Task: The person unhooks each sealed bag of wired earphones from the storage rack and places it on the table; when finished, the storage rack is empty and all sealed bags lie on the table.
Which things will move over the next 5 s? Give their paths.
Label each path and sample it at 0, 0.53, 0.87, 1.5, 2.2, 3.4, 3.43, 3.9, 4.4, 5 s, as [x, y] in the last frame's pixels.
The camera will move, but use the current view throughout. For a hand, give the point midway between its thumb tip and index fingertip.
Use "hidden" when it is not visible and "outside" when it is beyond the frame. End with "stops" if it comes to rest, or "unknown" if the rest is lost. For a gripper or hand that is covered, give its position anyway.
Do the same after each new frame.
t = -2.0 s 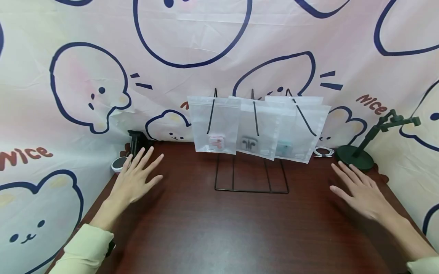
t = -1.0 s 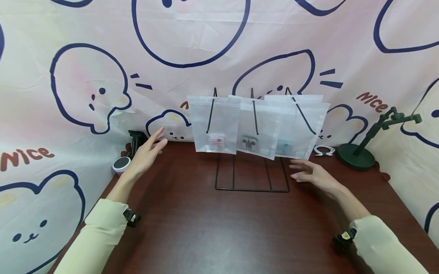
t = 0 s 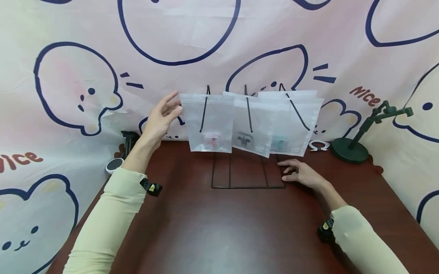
white sealed bag with pink earphones: [208, 123] [207, 124] [205, 127] [205, 144] [201, 163] [189, 170] [189, 171] [192, 173] [195, 176] [197, 177]
left hand: [175, 99] [179, 102] [177, 104] [173, 121] [165, 136] [156, 140] [157, 140] [166, 143] [169, 149] [171, 152]

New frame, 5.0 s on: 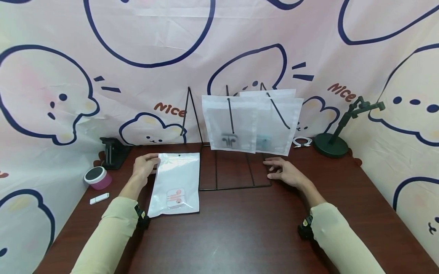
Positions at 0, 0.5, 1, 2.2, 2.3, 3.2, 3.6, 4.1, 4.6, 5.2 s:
white sealed bag with black earphones: [230, 123] [230, 123] [230, 123] [230, 123] [231, 123] [230, 139] [234, 152] [233, 162] [222, 176] [189, 184]
left hand: [154, 157] [151, 151] [159, 140] [198, 109] [200, 108] [202, 122] [202, 133] [202, 142] [197, 147] [154, 154]

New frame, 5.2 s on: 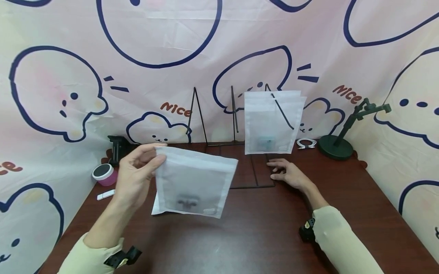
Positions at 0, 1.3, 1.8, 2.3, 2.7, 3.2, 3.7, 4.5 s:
white sealed bag with black earphones: [193, 182] [101, 184] [101, 191] [121, 188] [133, 186] [140, 186] stops
left hand: [160, 151] [56, 158] [65, 163] unknown

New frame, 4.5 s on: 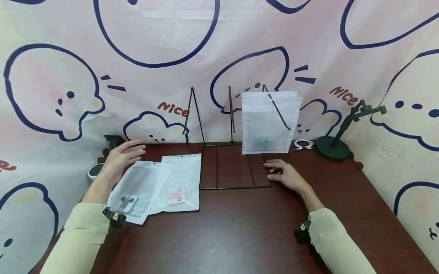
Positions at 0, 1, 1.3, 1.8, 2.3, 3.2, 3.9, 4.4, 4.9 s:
white sealed bag with mint green earphones: [270, 125] [270, 125] [270, 125] [270, 125] [270, 125] [270, 125] [269, 129] [274, 139] [279, 153]
left hand: [137, 144] [195, 166] [196, 170] stops
right hand: [262, 170] [262, 170] [262, 170] [262, 170] [271, 163] [297, 110] [292, 109] [297, 116] [307, 132]

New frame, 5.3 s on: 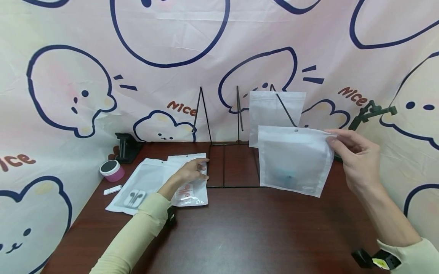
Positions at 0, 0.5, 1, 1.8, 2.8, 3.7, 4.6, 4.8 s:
white sealed bag with mint green earphones: [295, 161] [307, 172] [315, 172] [310, 185] [305, 186] stops
right hand: [324, 134] [330, 137] [335, 143] [323, 154] [314, 157] [316, 142] [303, 102] [297, 99]

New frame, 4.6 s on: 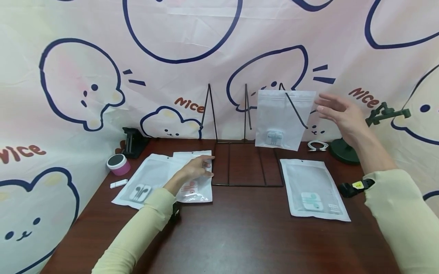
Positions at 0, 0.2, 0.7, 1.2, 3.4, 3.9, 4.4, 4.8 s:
white sealed bag with light blue earphones: [283, 119] [283, 119] [285, 120] [289, 135] hidden [390, 203] [373, 196] [364, 196]
right hand: [313, 101] [307, 99] [302, 98] [310, 111] unknown

